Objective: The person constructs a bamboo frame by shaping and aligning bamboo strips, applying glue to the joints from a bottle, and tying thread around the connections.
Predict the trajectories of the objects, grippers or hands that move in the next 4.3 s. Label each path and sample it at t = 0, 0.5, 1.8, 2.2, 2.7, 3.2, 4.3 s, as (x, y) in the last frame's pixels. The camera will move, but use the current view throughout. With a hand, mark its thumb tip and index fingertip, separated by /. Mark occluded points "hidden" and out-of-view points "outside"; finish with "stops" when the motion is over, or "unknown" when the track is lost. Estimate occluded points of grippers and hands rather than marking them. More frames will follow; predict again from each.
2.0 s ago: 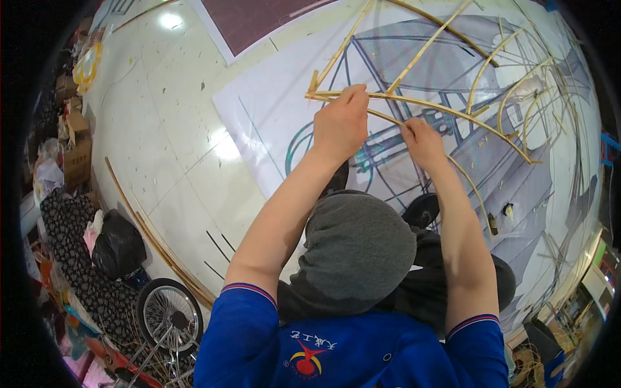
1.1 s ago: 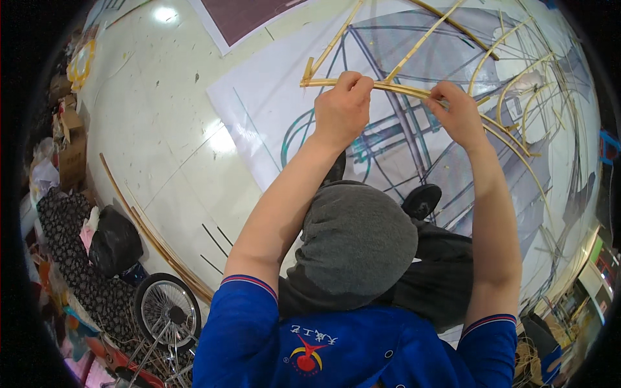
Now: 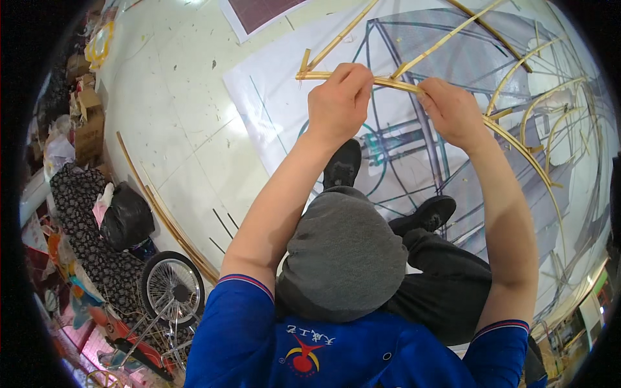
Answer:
bamboo frame with curved ribs: (475, 101) (478, 112) (472, 118) (474, 117) (471, 112) stops
left hand: (369, 82)/(371, 81) (383, 68)/(375, 66) (353, 79)/(349, 77) (364, 91)/(359, 82) (369, 103)/(365, 104) (365, 96)/(362, 100) (355, 104)/(355, 95)
right hand: (422, 95)/(424, 93) (416, 103)/(416, 101) (412, 105)/(406, 94) (416, 109)/(401, 94) (418, 112)/(398, 95) (418, 113)/(398, 95) (425, 107)/(404, 89)

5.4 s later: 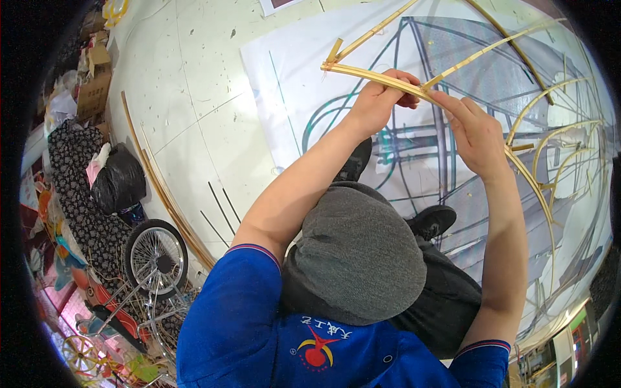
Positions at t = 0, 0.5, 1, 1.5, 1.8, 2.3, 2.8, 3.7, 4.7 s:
bamboo frame with curved ribs: (500, 128) (497, 128) (498, 132) (501, 135) (503, 143) (501, 145) (494, 149) (495, 148) (490, 137)
left hand: (406, 84)/(418, 83) (401, 93)/(403, 101) (412, 104)/(416, 117) (403, 124)/(400, 121) (413, 103)/(420, 102) (409, 84)/(413, 83) (424, 93)/(421, 85) (397, 105)/(385, 99) (374, 87)/(367, 90)
right hand: (453, 116)/(435, 92) (449, 116)/(432, 93) (446, 115)/(431, 95) (444, 114)/(432, 94) (444, 115)/(431, 96) (444, 119)/(424, 102) (434, 131)/(422, 116) (438, 129)/(421, 109) (442, 133)/(420, 112)

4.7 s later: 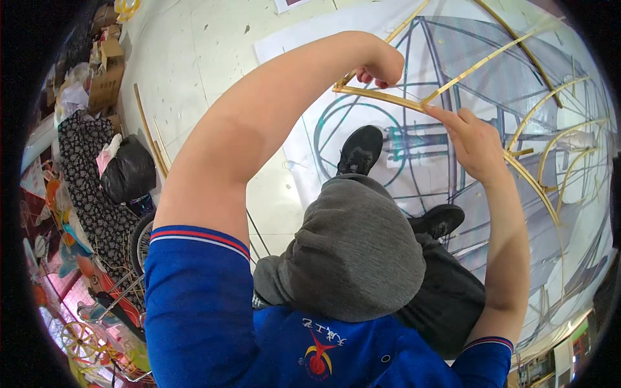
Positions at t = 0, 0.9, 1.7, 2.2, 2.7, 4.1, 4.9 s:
bamboo frame with curved ribs: (499, 134) (492, 127) (485, 127) (484, 129) (482, 129) (504, 146) (505, 151)
left hand: (386, 83)/(379, 85) (422, 115)/(426, 79) (417, 115)/(420, 122) (407, 110)/(411, 118) (406, 123)/(409, 127) (405, 122)/(399, 121) (417, 98)/(413, 95)
right hand: (452, 129)/(431, 107) (457, 135)/(438, 116) (455, 140)/(436, 121) (457, 144)/(437, 122) (455, 143)/(433, 121) (447, 123)/(438, 107) (444, 126)/(441, 115)

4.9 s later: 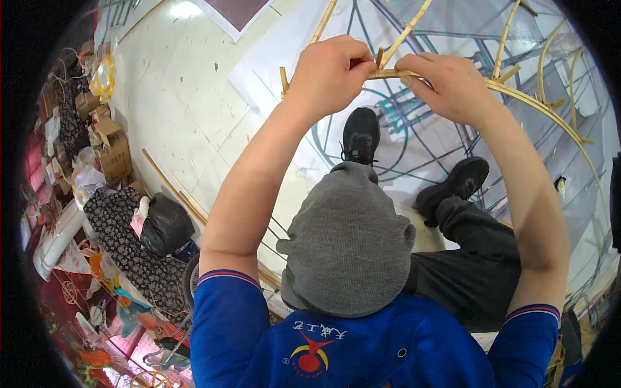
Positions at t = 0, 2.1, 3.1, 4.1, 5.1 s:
bamboo frame with curved ribs: (487, 78) (450, 51) (456, 55) (473, 62) (480, 63)
left hand: (371, 65)/(367, 63) (361, 96)/(361, 84) (373, 67)/(377, 67) (374, 82)/(380, 88) (371, 72)/(375, 69)
right hand: (412, 79)/(405, 70) (408, 69)/(376, 60) (406, 69)/(375, 59) (398, 73)/(372, 63) (408, 71)/(377, 49)

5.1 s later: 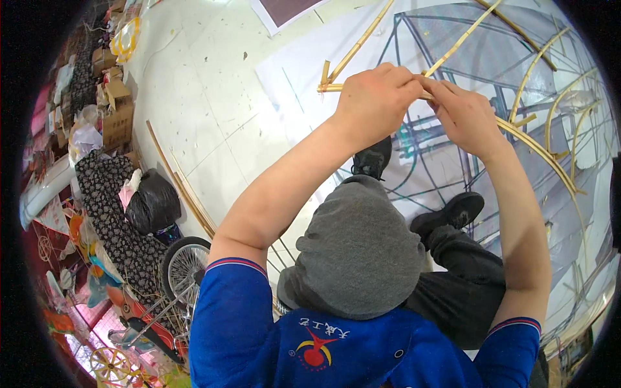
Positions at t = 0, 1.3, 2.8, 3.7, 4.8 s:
left hand: (407, 98)/(411, 96) (411, 90)/(407, 92) (406, 96)/(402, 95) (411, 100)/(408, 98) (400, 82)/(392, 83)
right hand: (437, 104)/(416, 78) (423, 105)/(438, 101) (430, 117)/(437, 109) (434, 99)/(430, 95) (510, 253)/(507, 254)

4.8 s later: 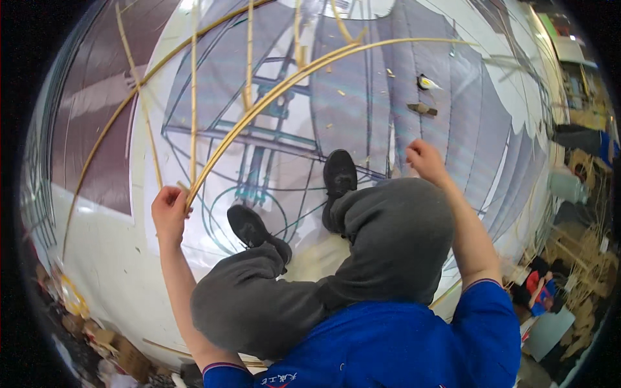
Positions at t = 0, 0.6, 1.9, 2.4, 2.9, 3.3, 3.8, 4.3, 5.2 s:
bamboo frame with curved ribs: (254, 92) (265, 86) (253, 91) (243, 93) (237, 111) (233, 118) (236, 120) stops
small white glue bottle: (428, 83) (429, 90) (404, 93) (387, 53) (247, 165) (250, 158) (254, 158) (252, 157) (250, 154)
left hand: (183, 191)/(183, 196) (172, 204)/(172, 205) (188, 191)/(187, 194) (202, 173)/(202, 177) (206, 171)/(207, 172) stops
right hand: (407, 147)/(409, 151) (423, 90)/(424, 97) (404, 94)/(407, 93) (373, 82)/(380, 65) (239, 186)/(241, 172) (240, 178)/(242, 167) (240, 179)/(244, 167) (233, 180)/(238, 168) (231, 180)/(235, 167)

